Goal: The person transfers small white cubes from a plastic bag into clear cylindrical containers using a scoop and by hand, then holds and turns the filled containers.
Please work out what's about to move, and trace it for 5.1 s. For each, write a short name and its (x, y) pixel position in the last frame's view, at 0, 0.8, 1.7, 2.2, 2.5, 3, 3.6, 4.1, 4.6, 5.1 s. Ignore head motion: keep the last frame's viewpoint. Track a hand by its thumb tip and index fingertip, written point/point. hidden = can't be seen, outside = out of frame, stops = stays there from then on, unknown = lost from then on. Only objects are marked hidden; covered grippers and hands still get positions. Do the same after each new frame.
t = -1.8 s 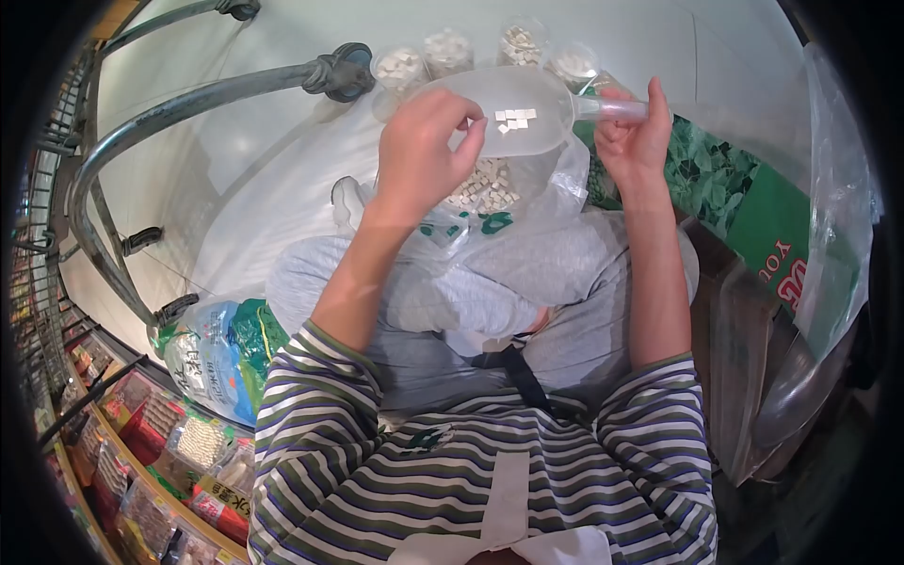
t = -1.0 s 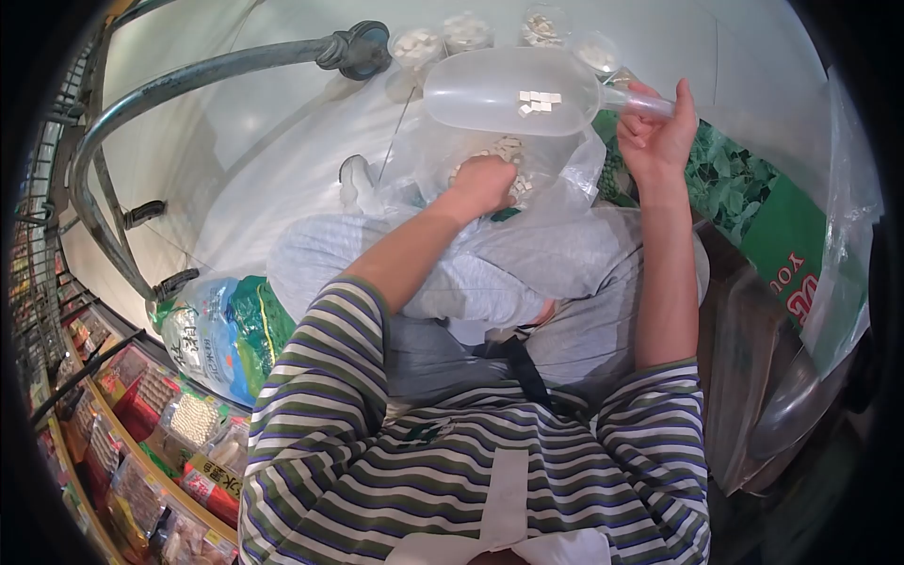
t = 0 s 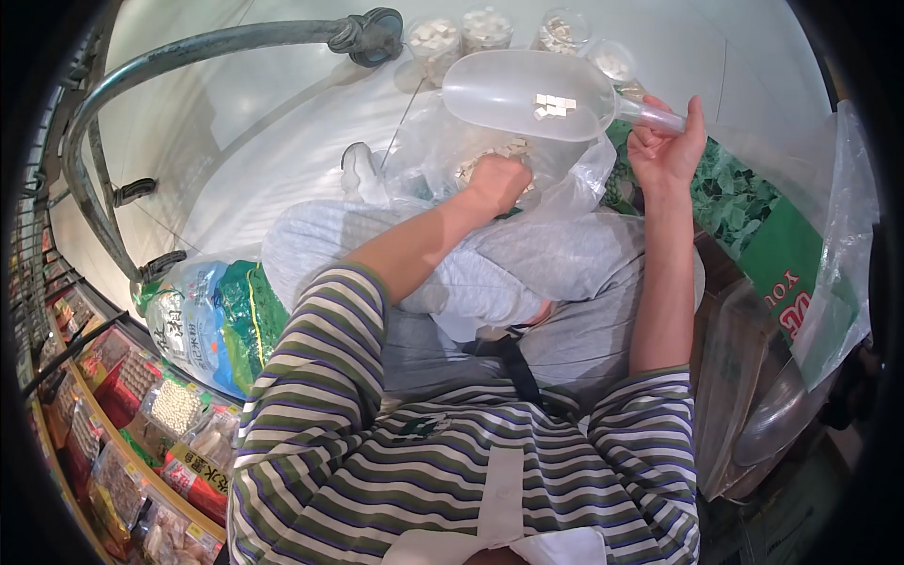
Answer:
left hand: (514, 188)/(515, 179) (519, 102)/(511, 82) (498, 174)/(507, 167) (497, 179)/(505, 177) (497, 180)/(505, 174) (521, 135)/(523, 108) (496, 190)/(494, 192) (496, 168)/(499, 144) (500, 170)/(502, 168) (508, 168)/(515, 163)

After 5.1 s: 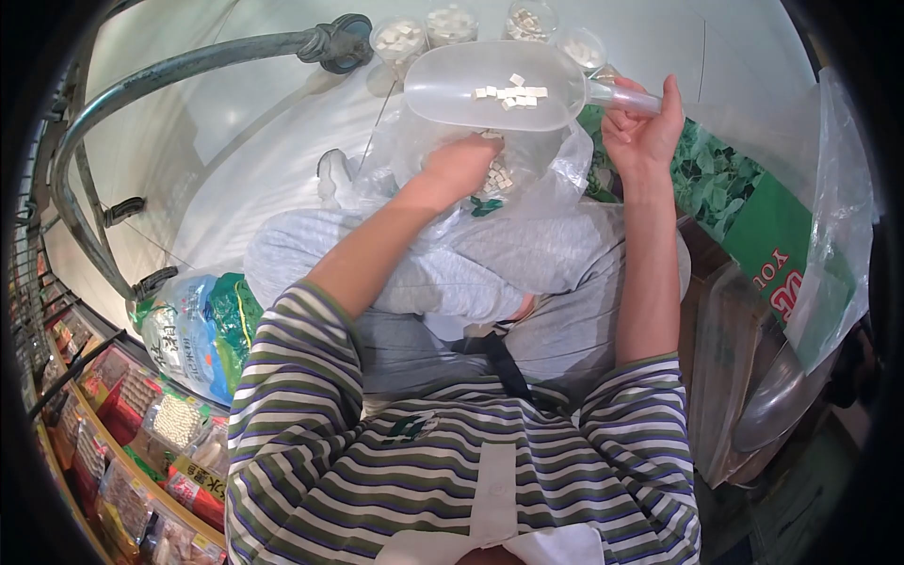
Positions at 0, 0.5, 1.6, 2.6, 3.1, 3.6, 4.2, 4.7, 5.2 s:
translucent plastic scoop: (508, 86) (516, 91) (512, 84) (518, 81) (522, 112) (533, 124) (518, 90) (510, 71) (507, 75)
plastic bag of white cubes: (483, 171) (483, 171) (458, 179) (488, 155) (469, 158) (462, 152) stops
left hand: (481, 163)/(488, 158) (484, 104)/(477, 84) (554, 242)/(560, 196) (443, 169)/(474, 125) (450, 169)/(438, 102) (440, 162)/(438, 117) (444, 150)/(449, 134) (442, 148)/(450, 135) (436, 141)/(443, 138)
right hand: (670, 79)/(614, 78) (667, 79)/(614, 84) (676, 80)/(618, 80) (681, 83)/(629, 81) (663, 85)/(618, 99) (646, 81)/(617, 99) (657, 77)/(618, 83) (664, 66)/(613, 67) (661, 66)/(612, 70)

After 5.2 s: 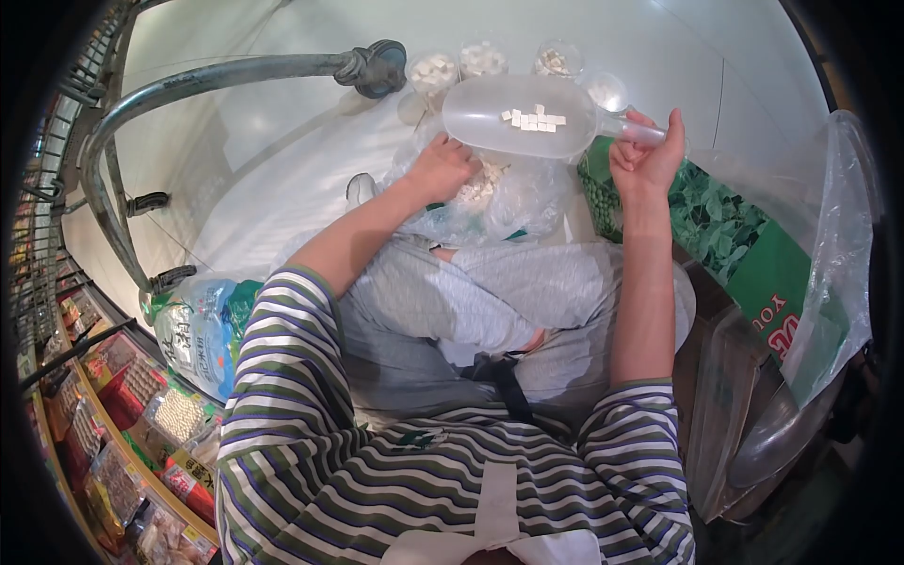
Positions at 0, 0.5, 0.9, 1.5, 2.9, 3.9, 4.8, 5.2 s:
left hand: (461, 174)/(468, 172) (462, 177)/(464, 172) (460, 175)/(463, 170) (459, 177)/(463, 171) (462, 132)/(457, 130) (457, 183)/(452, 178) (444, 86)/(436, 86) (457, 174)/(457, 170)
right hand: (678, 113)/(631, 117) (675, 112)/(627, 112) (674, 112)/(625, 112) (671, 110)/(623, 114) (668, 112)/(618, 114) (666, 110)/(616, 109) (661, 107)/(610, 112) (669, 113)/(619, 110)

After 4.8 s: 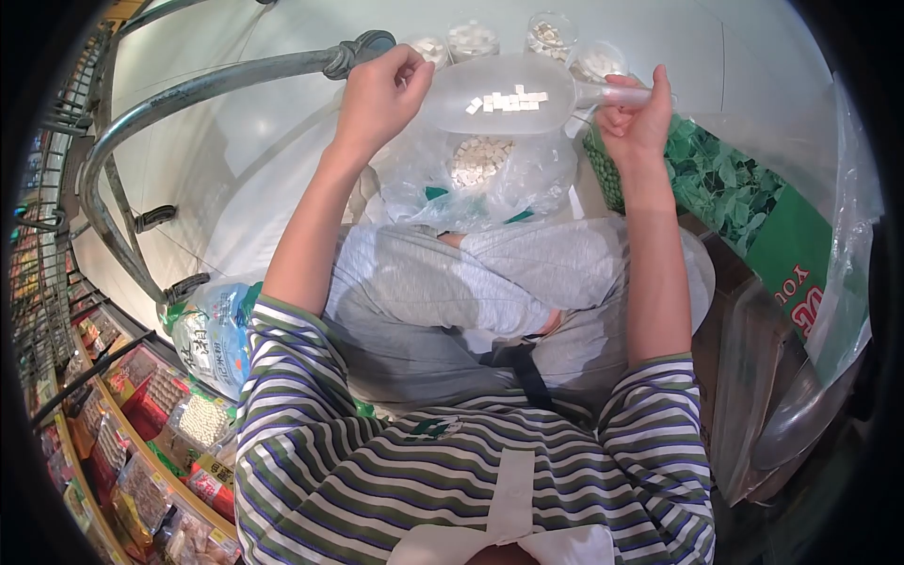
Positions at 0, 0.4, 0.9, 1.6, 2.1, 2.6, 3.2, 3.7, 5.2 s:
small white cube: (473, 106) (480, 86) (477, 90) (480, 94) hidden hidden hidden hidden hidden
left hand: (431, 67)/(423, 69) (458, 157)/(458, 153) (461, 148)/(462, 142) (456, 148)/(454, 145) (509, 242)/(530, 224) (474, 183)/(471, 169) (470, 193)/(479, 181) (466, 186)/(476, 177) (477, 184)/(483, 175)

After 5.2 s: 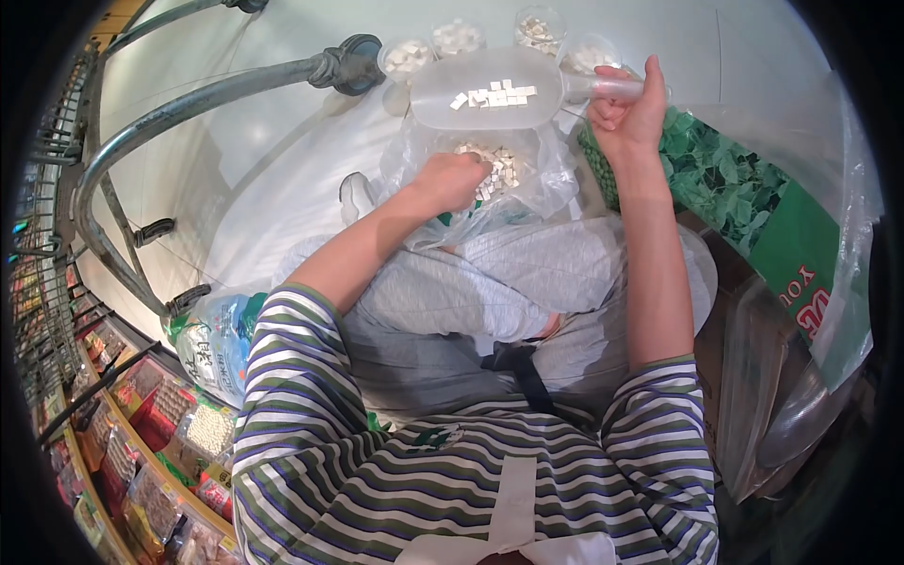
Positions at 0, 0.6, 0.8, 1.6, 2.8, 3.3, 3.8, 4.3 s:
left hand: (470, 187)/(475, 177) (472, 189)/(476, 185) (469, 190)/(477, 185) (480, 190)/(486, 182) (480, 174)/(484, 168) (480, 176)/(486, 169) (483, 181)/(495, 164) (480, 189)/(484, 167)

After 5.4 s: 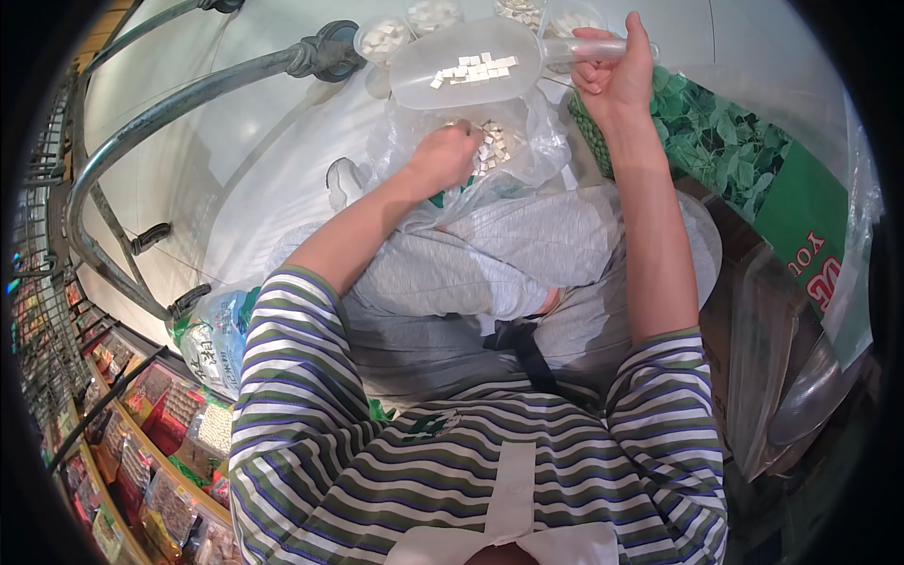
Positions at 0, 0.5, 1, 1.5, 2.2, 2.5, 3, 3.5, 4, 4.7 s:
left hand: (467, 157)/(473, 143) (466, 156)/(476, 145) (469, 157)/(478, 147) (429, 101)/(430, 75) (450, 140)/(462, 138) (455, 148)/(456, 143) (450, 146)/(461, 140) (453, 142)/(458, 131) (462, 132)/(473, 132) (469, 142)/(459, 142)

